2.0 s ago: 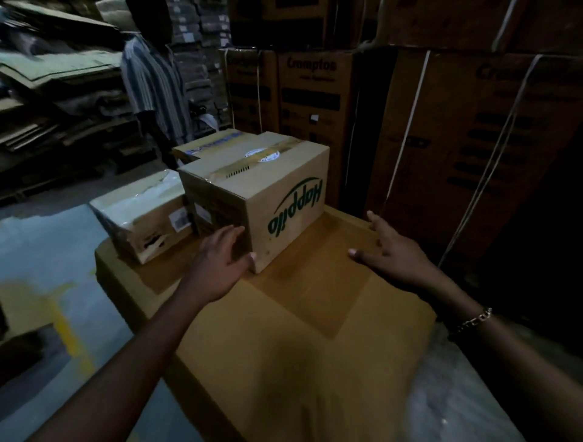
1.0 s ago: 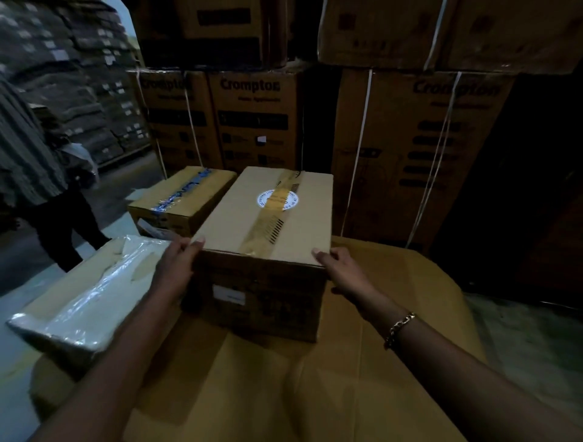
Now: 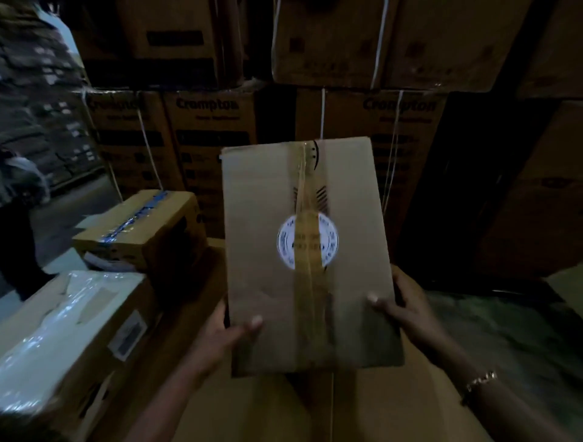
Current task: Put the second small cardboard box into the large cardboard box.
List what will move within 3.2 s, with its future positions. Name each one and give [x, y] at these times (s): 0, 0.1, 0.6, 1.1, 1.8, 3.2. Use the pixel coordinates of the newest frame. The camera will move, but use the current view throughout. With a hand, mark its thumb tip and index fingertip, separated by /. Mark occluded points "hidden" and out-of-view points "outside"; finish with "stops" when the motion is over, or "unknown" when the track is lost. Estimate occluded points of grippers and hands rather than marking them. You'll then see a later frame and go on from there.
brown Happilo cardboard box: [308, 255] [310, 269] [330, 291] [324, 262] [326, 323] outside
left hand: [261, 317]/[245, 293] [267, 340]/[249, 310] [235, 231]/[253, 247] [266, 319]/[244, 271] [261, 313]/[273, 330] outside
right hand: [370, 294]/[377, 267] [374, 317]/[385, 280] [420, 217]/[399, 244] [404, 297]/[407, 252] [394, 300]/[386, 316] outside

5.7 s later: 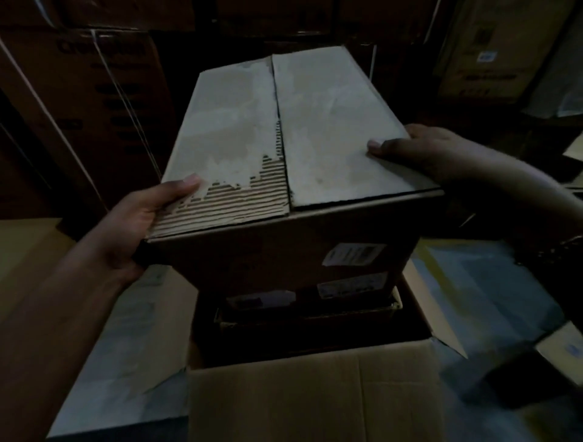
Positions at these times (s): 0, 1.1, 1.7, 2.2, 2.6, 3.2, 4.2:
brown Happilo cardboard box: [291, 187] [293, 250] [291, 240] [285, 248] [297, 248] [306, 247] [288, 242]
left hand: [192, 186]/[220, 195] [250, 295]/[246, 272] [290, 241]/[275, 214] [179, 266]/[189, 247] [238, 263]/[239, 254] [293, 307]/[282, 304] [241, 263]/[231, 235]
right hand: [366, 148]/[368, 152] [326, 287]/[335, 266] [300, 274]/[318, 253] [395, 226]/[388, 201] [384, 239]/[393, 234] [359, 274]/[353, 269] [302, 202]/[306, 170]

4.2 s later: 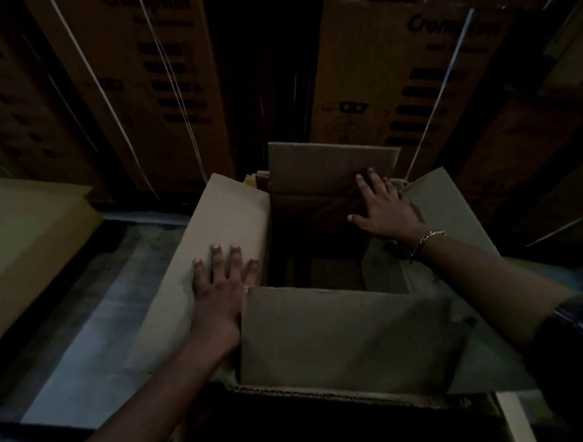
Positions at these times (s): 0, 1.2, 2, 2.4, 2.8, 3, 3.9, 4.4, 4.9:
brown Happilo cardboard box: [323, 269] [325, 267] [331, 304] [333, 302] [335, 307] [338, 308] [327, 299] [324, 288] [324, 277]
left hand: [262, 291]/[255, 252] [272, 328]/[270, 292] [293, 401]/[249, 342] [278, 405]/[213, 317] [272, 409]/[220, 316] [260, 389]/[207, 306] [263, 297]/[237, 255] [290, 204]/[278, 177] [297, 204]/[290, 166]
right hand: [348, 217]/[359, 176] [389, 344]/[378, 346] [417, 408]/[422, 341] [522, 342]/[533, 309] [531, 355]/[545, 321] [534, 347]/[539, 322] [384, 291]/[392, 270] [361, 202]/[384, 173] [360, 214]/[369, 174]

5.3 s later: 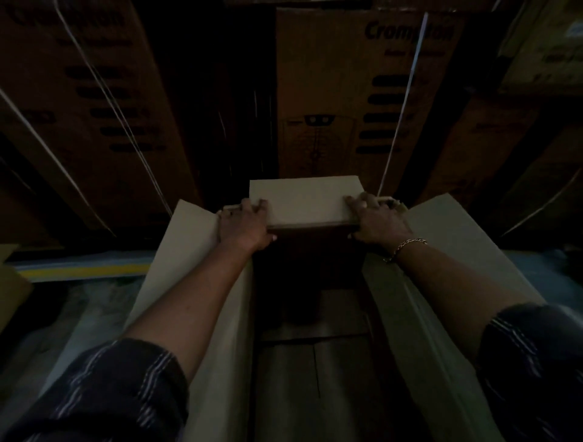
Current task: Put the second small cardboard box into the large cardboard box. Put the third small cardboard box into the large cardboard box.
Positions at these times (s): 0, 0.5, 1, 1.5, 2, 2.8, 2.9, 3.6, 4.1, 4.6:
brown Happilo cardboard box: [312, 314] [321, 333] [302, 383] stops
left hand: [276, 237]/[263, 199] [271, 253]/[251, 203] [123, 380]/[61, 265] unknown
right hand: [349, 237]/[347, 196] [368, 247]/[376, 198] [372, 263]/[380, 183] outside outside unknown

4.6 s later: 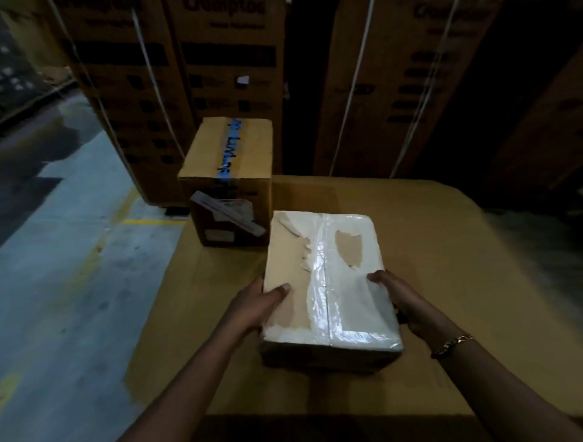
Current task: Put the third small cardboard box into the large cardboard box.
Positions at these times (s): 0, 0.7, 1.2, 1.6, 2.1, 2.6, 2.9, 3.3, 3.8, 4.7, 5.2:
small white-patched taped cardboard box: [328, 287] [476, 254] [528, 273] [519, 240] [472, 268] outside outside outside outside outside outside
left hand: [289, 284]/[281, 277] [438, 282]/[404, 250] [458, 233]/[458, 236] [462, 275]/[434, 239] [431, 278]/[415, 281] [547, 286]/[503, 271] outside outside outside outside outside
right hand: [369, 274]/[365, 274] [532, 273]/[535, 242] outside/[565, 237] [565, 268]/[565, 238] [517, 275]/[503, 275] outside outside outside outside outside outside

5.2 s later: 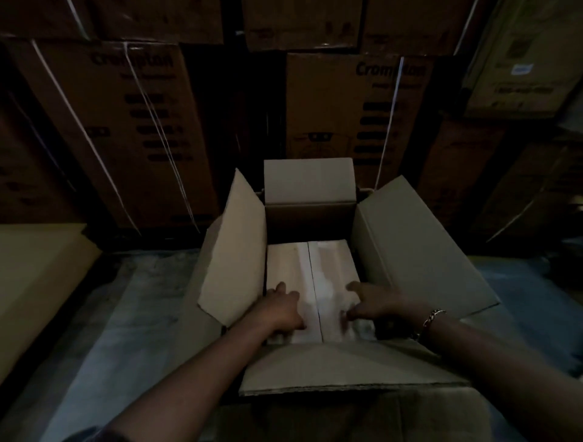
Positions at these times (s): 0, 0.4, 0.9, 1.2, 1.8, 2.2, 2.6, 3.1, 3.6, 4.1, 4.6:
small white-patched taped cardboard box: [314, 292] [314, 293] [314, 288] [316, 288] [319, 287] [318, 284] [318, 284] [322, 282] [321, 280] [319, 278] [321, 274]
left hand: [305, 325]/[294, 293] [309, 333]/[302, 294] [313, 336]/[297, 291] [312, 342]/[293, 293] [322, 315]/[295, 288] [268, 288]/[270, 273] [276, 329]/[269, 277] [278, 326]/[263, 314] [299, 327]/[288, 306] [305, 298]/[289, 292] [280, 249]/[268, 215]
right hand: [343, 314]/[347, 284] [339, 314]/[336, 289] [320, 305]/[323, 288] [314, 314]/[317, 283] [360, 283]/[351, 264] [369, 293]/[363, 286] [354, 315]/[345, 288] [371, 323]/[357, 314] [339, 310]/[359, 321] [319, 312]/[318, 283] [326, 283]/[329, 247]

